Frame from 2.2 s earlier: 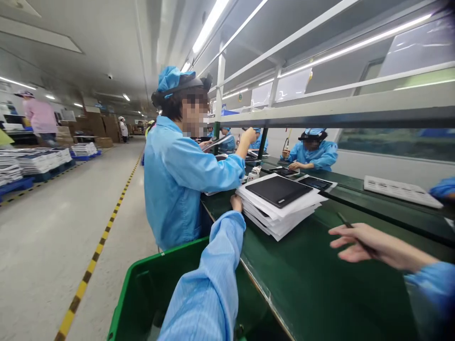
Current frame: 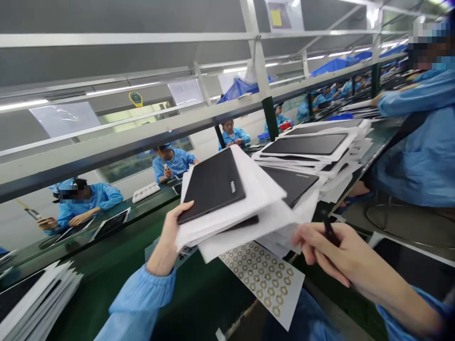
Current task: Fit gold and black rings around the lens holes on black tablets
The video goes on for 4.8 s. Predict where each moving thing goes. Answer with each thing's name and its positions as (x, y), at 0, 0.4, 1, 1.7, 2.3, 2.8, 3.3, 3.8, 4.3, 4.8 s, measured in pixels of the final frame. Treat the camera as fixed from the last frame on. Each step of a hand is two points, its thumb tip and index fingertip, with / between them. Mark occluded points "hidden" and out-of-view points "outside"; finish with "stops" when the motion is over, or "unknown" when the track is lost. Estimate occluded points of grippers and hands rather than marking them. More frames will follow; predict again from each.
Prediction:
black tweezers: (330, 232) (202, 339) (231, 258) (217, 220) (215, 222) (205, 268) (223, 278) (222, 278) (225, 282) (224, 286)
black tablet on white foam sheet: (212, 185) (145, 319) outside (140, 319) stops
right hand: (286, 226)/(281, 242) outside/(178, 334) (211, 241)/(215, 267) (209, 221)/(211, 227) (205, 223)/(210, 230) (195, 265)/(204, 280) (214, 276)/(217, 289) (212, 276)/(216, 291) (214, 287)/(211, 293) (214, 292)/(208, 296)

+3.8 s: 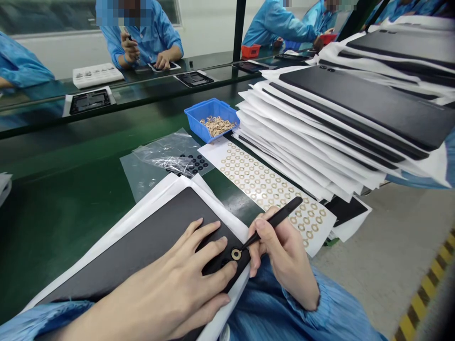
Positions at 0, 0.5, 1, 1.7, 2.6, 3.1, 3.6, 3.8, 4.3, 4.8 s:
black tweezers: (273, 223) (290, 234) (290, 239) (226, 69) (174, 141) (178, 143) (179, 150) (176, 155) (158, 156) (160, 161)
clear plastic sheet of black rings: (166, 162) (166, 162) (166, 162) (166, 162) (152, 155) (155, 156) (152, 148) stops
left hand: (226, 292)/(239, 264) (229, 297)/(241, 256) (231, 286)/(240, 255) (227, 292)/(231, 262) (155, 178)/(155, 166) (144, 168)/(145, 169) (154, 162)/(171, 178) (144, 155)/(156, 158) (154, 161)/(158, 162) (157, 164)/(161, 164)
right hand: (257, 219)/(256, 231) (264, 234)/(261, 241) (262, 238)/(259, 246) (217, 86)/(217, 86) (164, 150)/(174, 149) (171, 149)/(172, 145) (162, 145)/(161, 146) (160, 150)/(159, 149) (149, 161)/(152, 160) (153, 167)/(159, 168)

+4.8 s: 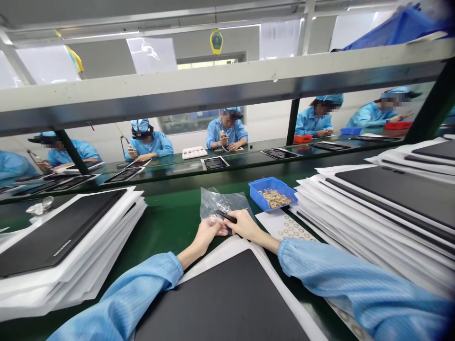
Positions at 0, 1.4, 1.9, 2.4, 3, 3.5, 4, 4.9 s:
black tweezers: (227, 217) (311, 312) (317, 322) outside outside outside outside outside
clear plastic sheet of black rings: (224, 206) (222, 215) stops
left hand: (225, 219)/(226, 219) (276, 327)/(263, 335) (276, 335)/outside outside outside outside outside outside
right hand: (222, 221)/(224, 223) outside (304, 340)/outside outside (317, 334)/outside (319, 337)/outside (315, 337)/outside outside

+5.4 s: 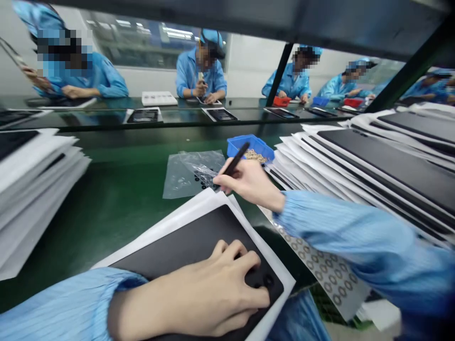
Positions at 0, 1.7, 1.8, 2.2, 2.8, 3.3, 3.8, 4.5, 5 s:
black tweezers: (233, 165) (247, 176) (258, 178) (290, 203) (275, 175) (282, 176) (291, 230) stops
black tablet on white foam sheet: (196, 270) (181, 244) (144, 196) (116, 196) (99, 200) stops
black ring: (269, 279) (243, 208) (189, 143) hidden hidden hidden hidden hidden hidden
left hand: (253, 307)/(264, 302) (165, 161)/(158, 166) (121, 142)/(112, 136) (105, 173)/(95, 168) (257, 208)/(259, 198) (252, 207)/(253, 195) (238, 268)/(255, 255) (237, 263)/(257, 255) (235, 262)/(257, 256)
right hand: (213, 178)/(219, 182) (231, 180)/(237, 197) (242, 179)/(252, 206) (271, 204)/(272, 230) (264, 171)/(265, 177) (272, 172)/(270, 183) (278, 223)/(275, 233) (280, 224)/(277, 237) (279, 223)/(277, 238)

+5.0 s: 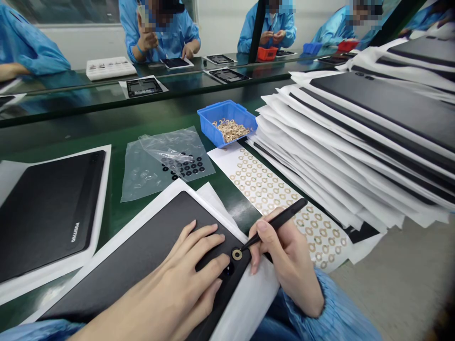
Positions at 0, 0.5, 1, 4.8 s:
black tweezers: (274, 224) (280, 228) (293, 237) (165, 162)
clear plastic sheet of black rings: (167, 163) (167, 163) (167, 163) (149, 153)
gold ring: (237, 255) (237, 254) (238, 251) (237, 237)
left hand: (208, 274)/(235, 260) (209, 277)/(238, 257) (215, 272)/(240, 255) (161, 172)/(165, 173)
right hand: (259, 218)/(259, 233) (258, 230)/(260, 237) (270, 236)/(266, 241) (159, 170)/(160, 165)

